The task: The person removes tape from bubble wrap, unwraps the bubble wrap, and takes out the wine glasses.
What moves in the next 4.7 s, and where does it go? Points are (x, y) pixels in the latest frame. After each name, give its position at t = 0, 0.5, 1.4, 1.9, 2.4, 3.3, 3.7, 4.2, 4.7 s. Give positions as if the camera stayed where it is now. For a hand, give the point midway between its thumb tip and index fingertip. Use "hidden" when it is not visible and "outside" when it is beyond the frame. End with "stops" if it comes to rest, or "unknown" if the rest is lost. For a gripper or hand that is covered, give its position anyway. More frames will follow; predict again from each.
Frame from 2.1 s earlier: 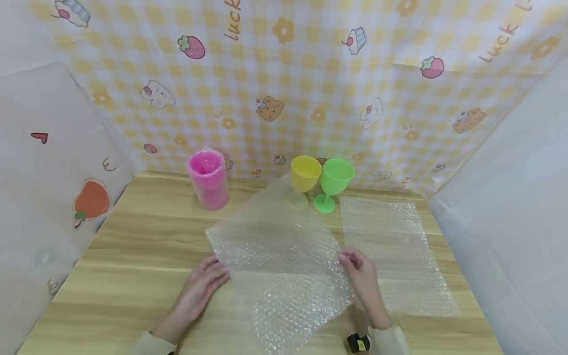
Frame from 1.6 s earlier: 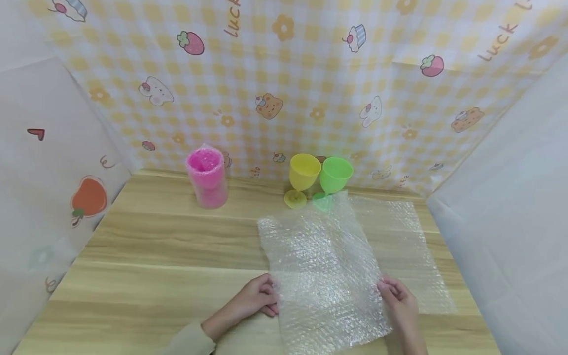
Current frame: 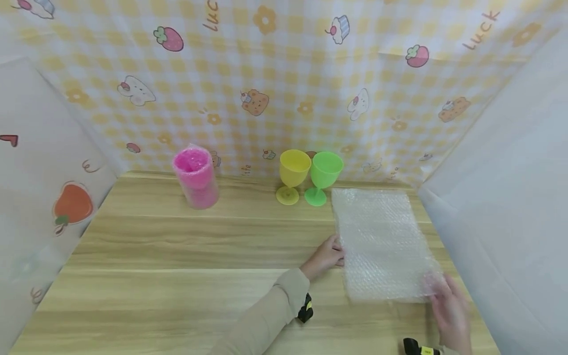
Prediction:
pink wine glass in bubble wrap: (197, 177) (197, 177) (197, 177) (197, 177) (197, 177) (197, 177) (196, 179) (212, 191) (259, 244)
left hand: (340, 245) (340, 245) (336, 245) (336, 245) (324, 248) (175, 180) (182, 170) (196, 174) (243, 213)
right hand: (438, 277) (437, 282) (437, 282) (435, 267) (359, 249) (324, 256) (316, 256) (305, 253) (285, 236)

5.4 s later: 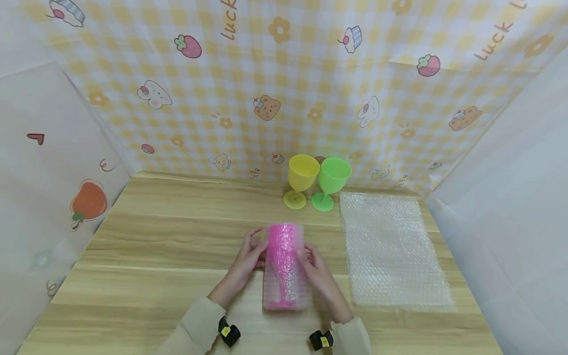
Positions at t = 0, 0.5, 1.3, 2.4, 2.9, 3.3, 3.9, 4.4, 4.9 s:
pink wine glass in bubble wrap: (286, 267) (284, 276) (275, 280) (281, 284) (286, 287) (286, 288) (288, 290) stops
left hand: (262, 236) (274, 246) (272, 255) (279, 257) (284, 256) (285, 257) (292, 258) (299, 260) (298, 260)
right hand: (297, 249) (294, 256) (283, 260) (288, 257) (297, 263) (301, 264) (293, 256) stops

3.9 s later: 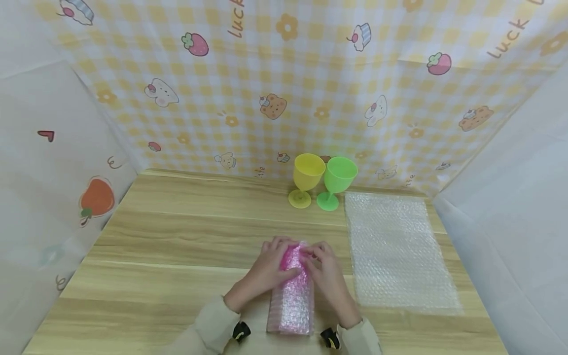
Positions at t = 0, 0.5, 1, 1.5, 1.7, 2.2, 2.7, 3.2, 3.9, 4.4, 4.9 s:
pink wine glass in bubble wrap: (292, 289) (295, 288) (295, 289) (293, 290) (293, 289) (290, 289) (292, 289) (292, 290) (291, 289) (290, 289) (280, 287)
left hand: (297, 258) (303, 259) (303, 260) (300, 260) (299, 259) (296, 259) (298, 259) (298, 258) (295, 258) (293, 258) (275, 256)

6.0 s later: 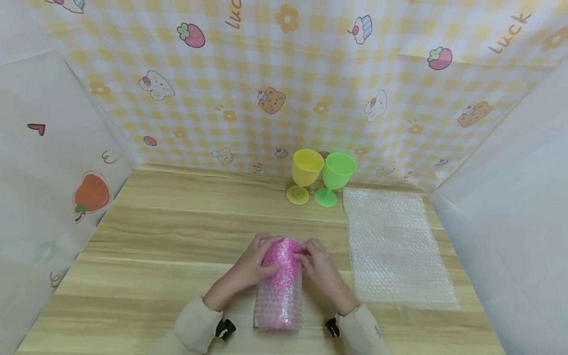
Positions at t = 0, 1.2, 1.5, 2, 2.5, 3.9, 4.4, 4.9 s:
left hand: (277, 254) (288, 255) (290, 255) (287, 255) (288, 254) (283, 255) stops

